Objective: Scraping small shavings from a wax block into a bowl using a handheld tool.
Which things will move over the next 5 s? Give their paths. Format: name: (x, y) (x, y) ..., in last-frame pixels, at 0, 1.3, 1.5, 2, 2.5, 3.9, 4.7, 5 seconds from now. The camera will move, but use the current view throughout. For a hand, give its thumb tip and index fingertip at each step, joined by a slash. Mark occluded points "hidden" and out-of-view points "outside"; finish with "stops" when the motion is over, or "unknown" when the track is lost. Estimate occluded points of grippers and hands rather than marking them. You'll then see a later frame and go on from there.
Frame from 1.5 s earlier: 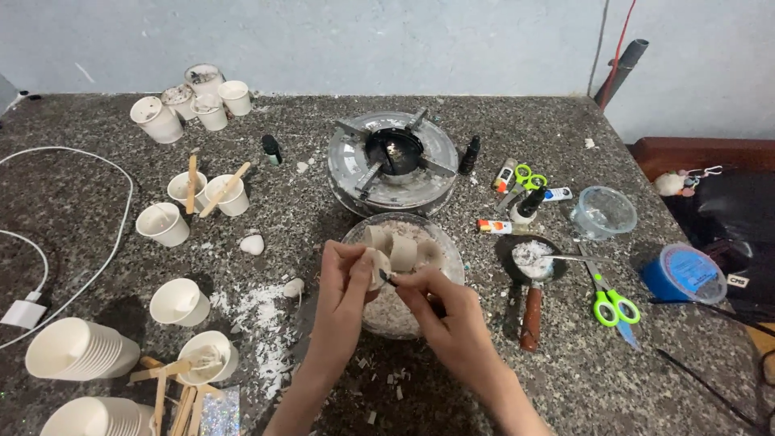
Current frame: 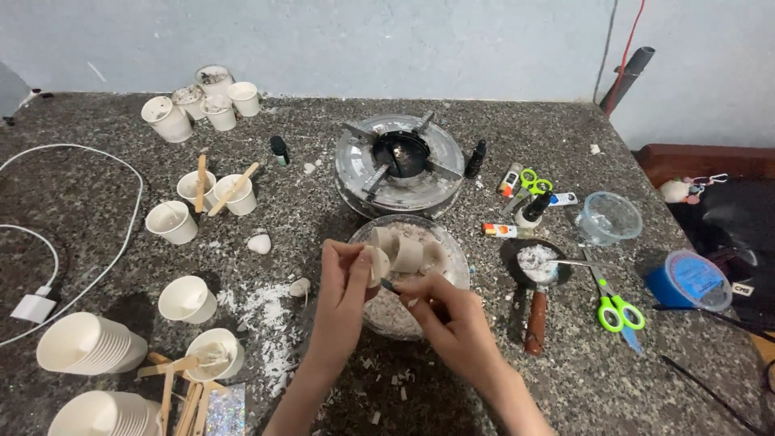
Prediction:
left hand: (365, 256)/(368, 261) (377, 262)/(380, 271) (380, 264)/(382, 273) (366, 259)/(370, 265) (369, 260)/(370, 267) (374, 263)/(375, 269) (366, 261)/(366, 269) (374, 264)/(373, 271)

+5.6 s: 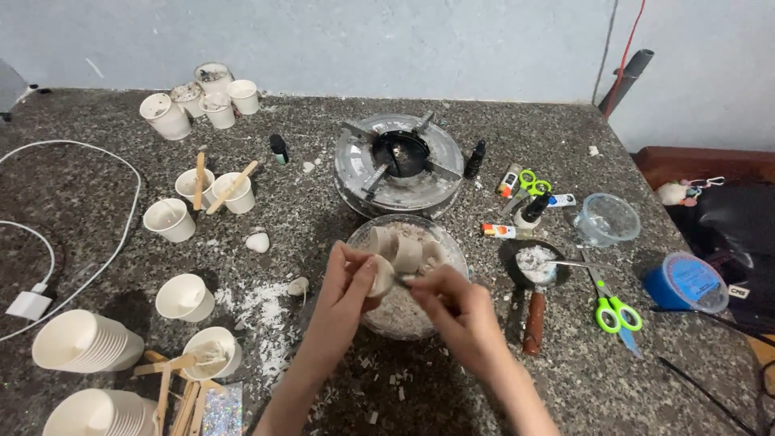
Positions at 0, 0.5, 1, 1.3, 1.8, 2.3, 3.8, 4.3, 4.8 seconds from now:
small metal scraping blade: (403, 281) (388, 292) (396, 280) (411, 277) (383, 297) (386, 294) (379, 297) (385, 291) (425, 256)
right hand: (419, 296)/(410, 296) (399, 302)/(396, 305) (413, 291)/(406, 291) (422, 288)/(417, 290) (398, 308)/(390, 304) (401, 306)/(398, 308) (395, 308)/(392, 312) (398, 302)/(396, 305) (439, 274)/(440, 279)

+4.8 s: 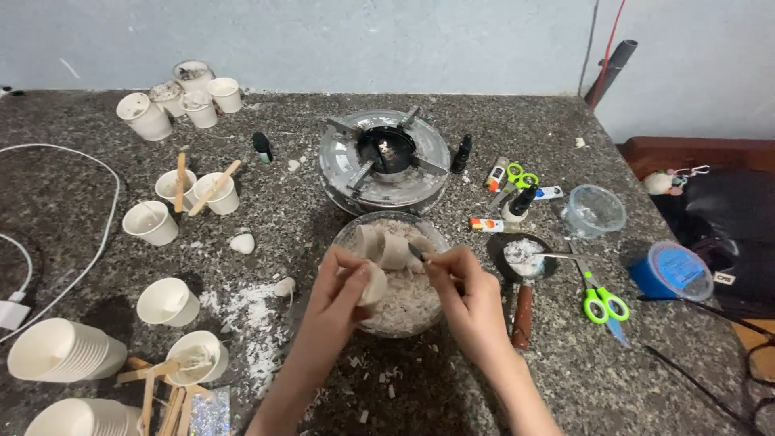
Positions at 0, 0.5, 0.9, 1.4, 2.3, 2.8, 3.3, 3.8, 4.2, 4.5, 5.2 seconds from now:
small metal scraping blade: (417, 253) (369, 297) (368, 299) (372, 297) (389, 277) (371, 299) (375, 294) (406, 268) (368, 298) (369, 298) (417, 256)
left hand: (370, 274)/(372, 280) (354, 263)/(358, 268) (350, 263)/(353, 268) (355, 264)/(353, 273) (369, 273)/(369, 280) (356, 263)/(355, 273) (358, 266)/(354, 276) (376, 279)/(377, 284) (352, 264)/(352, 272) (350, 264)/(349, 274) (376, 278)/(377, 286)
right hand: (431, 271)/(432, 276) (384, 310)/(384, 315) (384, 312)/(382, 314) (385, 305)/(384, 308) (404, 289)/(404, 293) (387, 308)/(384, 312) (387, 304)/(387, 307) (415, 283)/(411, 286) (383, 309)/(382, 311) (384, 308)/(383, 314) (425, 274)/(426, 279)

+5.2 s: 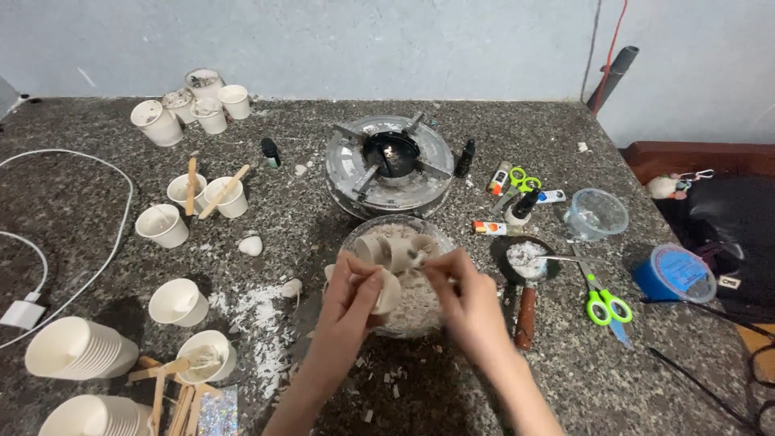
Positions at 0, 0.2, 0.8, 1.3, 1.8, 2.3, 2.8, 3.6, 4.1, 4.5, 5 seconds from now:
small off-white wax block: (384, 291) (373, 284) (368, 279) (368, 279) (371, 281) (368, 279) (366, 280) (384, 295) (368, 290) (378, 303) (367, 292)
small metal scraping blade: (415, 257) (406, 265) (374, 295) (376, 289) (388, 281) (382, 293) (378, 294) (412, 273) (386, 297) (394, 284) (382, 302)
left hand: (375, 278)/(377, 286) (364, 270)/(362, 281) (360, 265)/(357, 279) (361, 265)/(356, 279) (368, 271)/(367, 283) (361, 268)/(361, 277) (358, 266)/(357, 278) (380, 281)/(377, 288) (368, 272)/(361, 285) (381, 283)/(375, 294) (367, 274)/(359, 285)
right hand: (424, 274)/(424, 279) (419, 279)/(418, 282) (388, 303)/(389, 310) (391, 300)/(389, 302) (404, 292)/(402, 293) (394, 306)/(394, 309) (392, 304)/(390, 304) (416, 281)/(419, 287) (399, 305)/(399, 308) (405, 294)/(406, 301) (396, 310)/(401, 314)

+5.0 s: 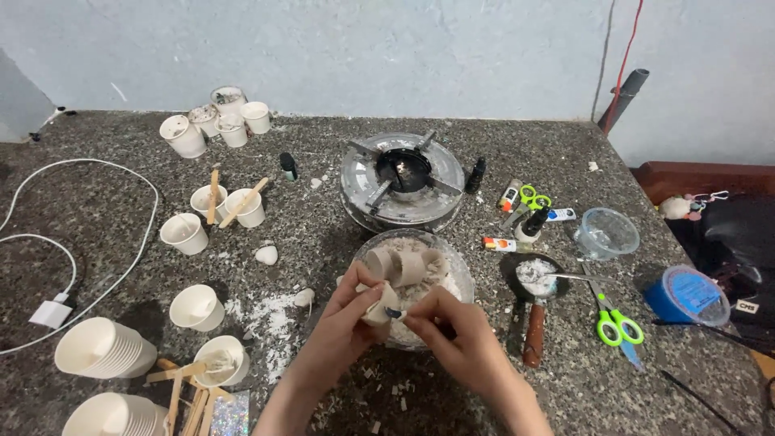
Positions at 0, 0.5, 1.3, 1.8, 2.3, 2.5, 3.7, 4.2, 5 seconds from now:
small off-white wax block: (380, 304) (381, 298) (379, 296) (379, 292) (370, 288) (368, 285) (371, 286) (373, 291) (386, 294)
small metal scraping blade: (395, 314) (395, 310) (387, 311) (392, 304) (411, 283) (410, 282) (410, 284) (398, 298) (408, 293)
left hand: (381, 286)/(373, 297) (381, 287)/(380, 296) (378, 284)/(372, 295) (373, 280)/(370, 292) (356, 267)/(380, 283) (367, 272)/(370, 294) (375, 278)/(389, 275) (378, 282)/(385, 264) (370, 286)/(383, 283)
right hand: (408, 322)/(413, 327) (410, 321)/(410, 323) (403, 320)/(403, 321) (405, 315)/(403, 318) (421, 295)/(423, 306) (421, 296)/(423, 305) (419, 296)/(422, 307) (409, 310)/(411, 316) (415, 309)/(414, 312)

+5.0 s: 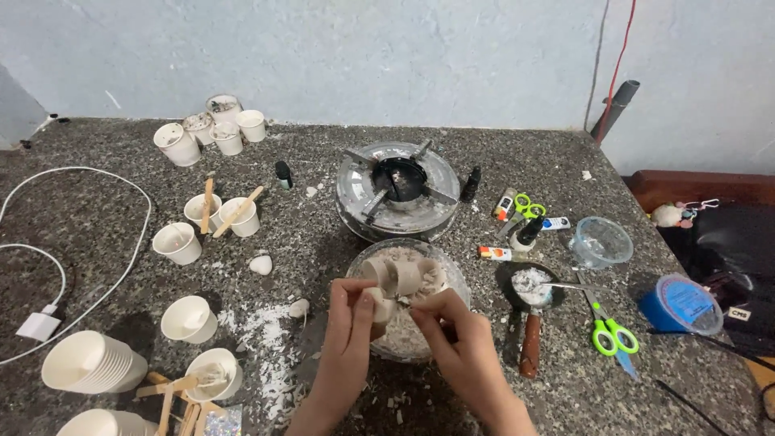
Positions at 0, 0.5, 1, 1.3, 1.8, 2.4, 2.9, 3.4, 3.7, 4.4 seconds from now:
small metal scraping blade: (403, 303) (401, 303) (405, 304) (388, 323) (399, 311) (385, 322) (387, 321) (388, 312) (417, 288) (384, 318)
left hand: (365, 296)/(378, 292) (371, 298)/(383, 296) (370, 299)/(382, 297) (362, 293)/(373, 294) (365, 296)/(377, 297) (360, 292)/(372, 292) (363, 295)/(375, 294) (367, 297)/(379, 293) (365, 294)/(379, 290) (361, 292)/(396, 298)
right hand: (410, 319)/(409, 322) (410, 315)/(409, 320) (412, 322)/(412, 326) (399, 332)/(403, 340) (405, 323)/(405, 327) (399, 334)/(401, 339) (399, 333)/(404, 340) (400, 324)/(399, 327) (422, 302)/(421, 307) (398, 328)/(393, 323)

